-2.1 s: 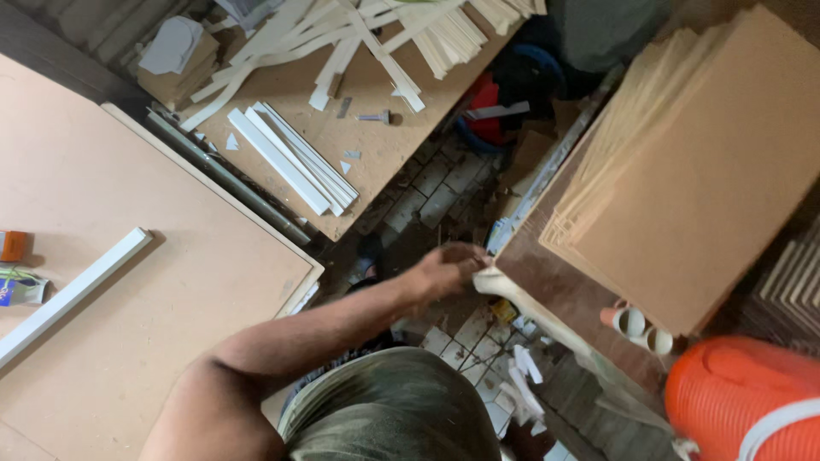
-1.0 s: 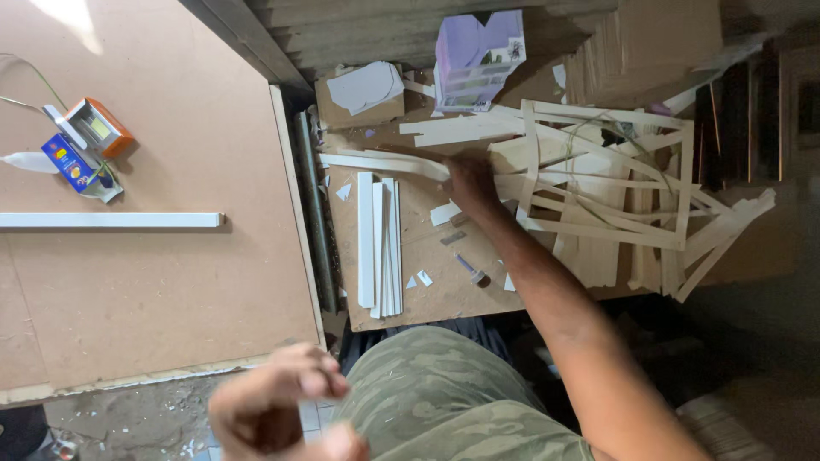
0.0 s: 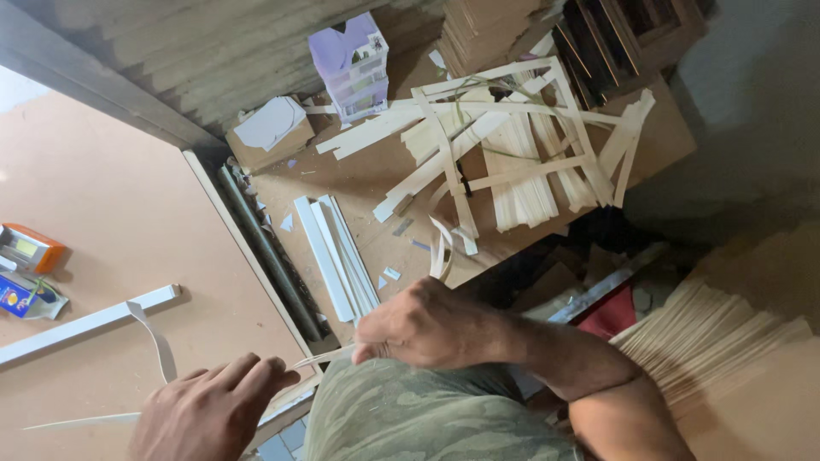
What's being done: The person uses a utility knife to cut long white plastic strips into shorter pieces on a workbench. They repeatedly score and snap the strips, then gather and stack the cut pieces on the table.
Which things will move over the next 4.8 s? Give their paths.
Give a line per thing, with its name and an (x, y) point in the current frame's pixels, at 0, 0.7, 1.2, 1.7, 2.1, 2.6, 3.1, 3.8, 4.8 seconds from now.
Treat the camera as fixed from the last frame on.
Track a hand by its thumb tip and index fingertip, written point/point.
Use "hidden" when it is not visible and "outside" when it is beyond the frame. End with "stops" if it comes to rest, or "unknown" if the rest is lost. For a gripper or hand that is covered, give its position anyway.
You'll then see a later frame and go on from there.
bunch of long thin flexible white offcuts: (336, 355) (304, 460) (324, 459) (352, 457) (307, 435) outside (252, 435) (237, 412) (350, 412)
left hand: (275, 393)/(265, 379) outside outside (334, 453)/(337, 430) (298, 455)/(298, 440) outside outside/(115, 439) (126, 315)/(155, 320) (363, 363)/(364, 374)
right hand: (356, 367)/(366, 355) outside outside outside/(447, 393) outside/(340, 453) outside/(332, 455) outside/(277, 444) outside (369, 430)/(377, 427)

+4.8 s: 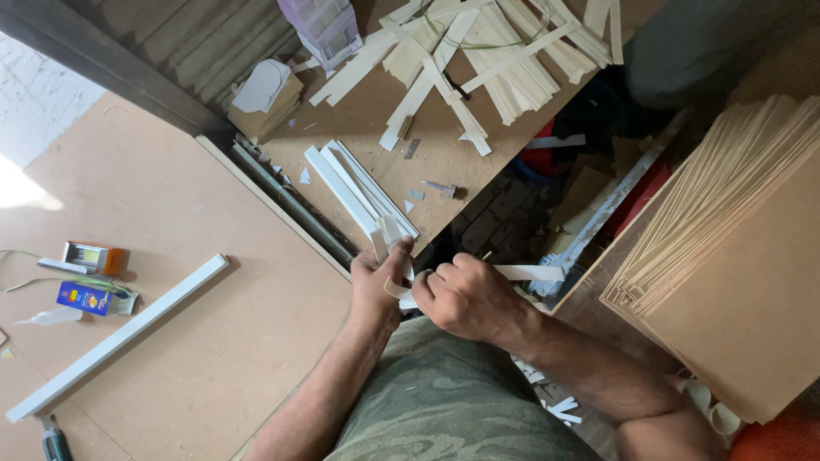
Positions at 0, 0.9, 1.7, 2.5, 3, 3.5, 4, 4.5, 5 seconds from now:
bunch of long thin flexible white offcuts: (407, 289) (558, 262) hidden hidden hidden hidden hidden hidden hidden
small bunch of short white strips: (352, 70) (352, 70) (356, 61) (365, 60) (366, 70) (369, 72) (362, 103) (324, 121) (271, 289)
left hand: (405, 240)/(409, 251) (546, 237)/(550, 243) (354, 70)/(340, 54) (354, 88)/(342, 79) (354, 101)/(345, 94) (372, 98)/(359, 100) (385, 126)/(382, 132) (354, 180)/(310, 180) (263, 261)/(249, 270)
right hand: (426, 283)/(434, 280) (538, 273)/(574, 257) (554, 247)/(569, 237) (367, 33)/(356, 7) (362, 39)/(346, 9) (384, 58)/(382, 43) (399, 100)/(394, 110) (317, 151)/(306, 151) (285, 294)/(273, 294)

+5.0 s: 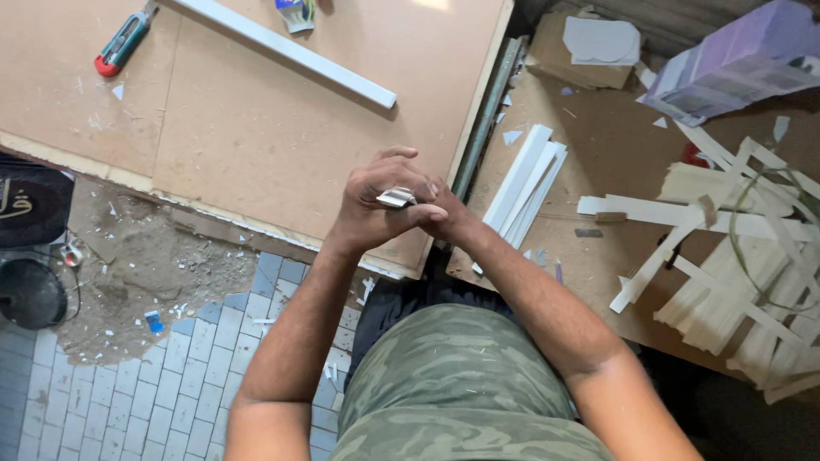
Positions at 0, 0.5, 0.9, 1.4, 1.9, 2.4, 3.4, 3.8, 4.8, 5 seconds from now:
small bunch of short white strips: (397, 197) (375, 178) (378, 165) (416, 152) (559, 192) (545, 200) (545, 200) (545, 200) (545, 200) hidden
pair of short white strips: hidden hidden hidden (395, 185) (317, 172) stops
narrow stack of cream-white strips: (657, 259) (657, 259) (657, 259) (657, 259) (657, 259) (657, 259) (680, 321) (703, 295) (549, 191) (549, 198)
left hand: (440, 208)/(423, 198) (400, 191)/(383, 158) (349, 166)/(347, 137) (353, 145)/(359, 142) (297, 121)/(285, 109) (316, 145)/(279, 109) (710, 281)/(711, 275) (765, 311)/(786, 311) (575, 245)/(588, 222) (659, 268)/(675, 242)
right hand: (394, 205)/(388, 193) (368, 202)/(364, 196) (375, 206)/(368, 214) (417, 180)/(398, 187) (529, 217)/(531, 211) (564, 251)/(611, 241) (719, 349)/(707, 327) (696, 304)/(701, 278) (676, 282)/(710, 276) (709, 305)/(801, 325)

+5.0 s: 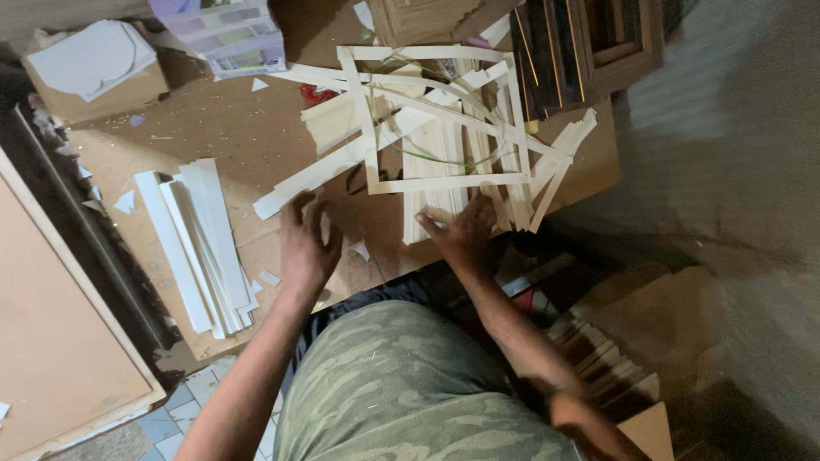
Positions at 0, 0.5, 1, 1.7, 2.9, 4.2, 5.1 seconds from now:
thick bundle of short cream strips: (436, 173) (440, 163) (443, 159) (481, 225) (364, 262) (343, 224) (353, 224)
left hand: (335, 226)/(324, 198) (381, 200)/(361, 170) (370, 223)/(353, 208) (417, 209)/(411, 185) (390, 274)/(373, 236) (358, 250)/(357, 194) (385, 231)/(367, 204)
right hand: (413, 212)/(477, 181) (420, 204)/(482, 169) (430, 204)/(478, 165) (524, 269)/(486, 258) (354, 269)/(338, 237) (362, 246)/(365, 209) (353, 249)/(362, 186)

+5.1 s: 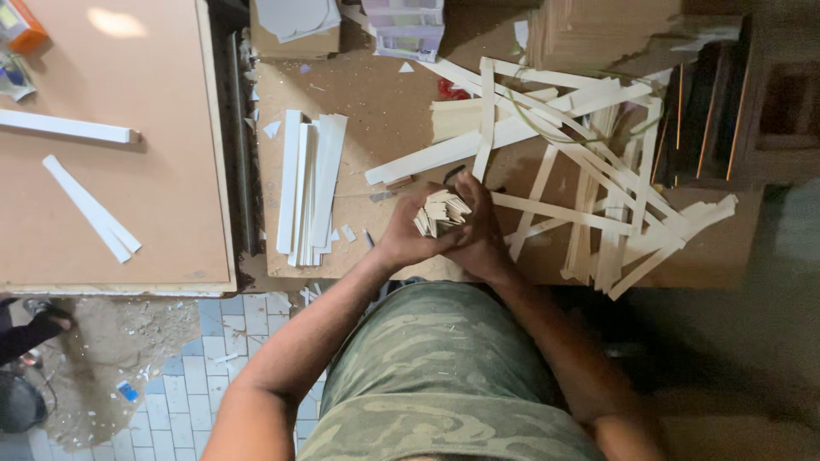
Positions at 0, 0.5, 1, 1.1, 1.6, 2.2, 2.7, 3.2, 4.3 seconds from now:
thick bundle of short cream strips: (441, 215) (379, 183) (317, 167) (315, 166) (323, 168) (325, 177) stops
bunch of long white strips: (487, 138) (487, 138) (487, 138) (487, 138) (487, 138) (487, 138) (489, 150) (487, 152) (372, 126)
thin rectangular cream frame cutout: (564, 147) (564, 147) (564, 147) (564, 147) (564, 147) (564, 147) (553, 123) (547, 151) (561, 146)
short black tie string: (454, 174) (454, 174) (454, 174) (454, 174) (454, 174) (454, 174) (454, 174) (454, 174) (342, 167)
left hand: (467, 233)/(460, 202) (345, 139)/(310, 123) (279, 184)/(248, 162) (290, 185)/(253, 160) (327, 200)/(277, 169) (461, 147)/(453, 102) (487, 165)/(464, 107) (452, 174)/(438, 154) (305, 200)/(279, 149)
right hand: (431, 238)/(462, 185) (358, 211)/(360, 202) (309, 205)/(323, 186) (316, 208)/(327, 188) (415, 223)/(430, 201) (520, 203)/(516, 180) (622, 196)/(636, 177) (573, 213)/(596, 165) (417, 161)/(416, 155)

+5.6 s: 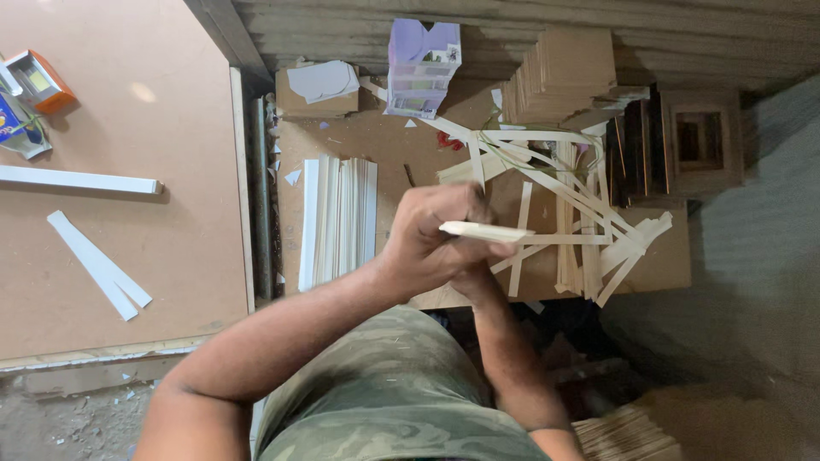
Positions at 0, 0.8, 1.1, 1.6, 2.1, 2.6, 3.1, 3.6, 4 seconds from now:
bunch of long white strips: (480, 233) (464, 215) (450, 206) (415, 209) (286, 225) (177, 277) (241, 245) (137, 281) (73, 300)
pair of long white strips: hidden hidden hidden hidden hidden outside (71, 289) outside outside
left hand: (501, 249)/(495, 228) (505, 262)/(483, 221) (489, 252)/(482, 202) (449, 231)/(461, 185) (110, 228)/(136, 176) outside outside (31, 284)/(10, 209) outside
right hand: (428, 236)/(440, 215) (425, 237)/(420, 212) (423, 233)/(419, 203) (407, 251)/(403, 243) (402, 266)/(403, 241) (253, 295)/(259, 269) (187, 270)/(196, 242) outside outside

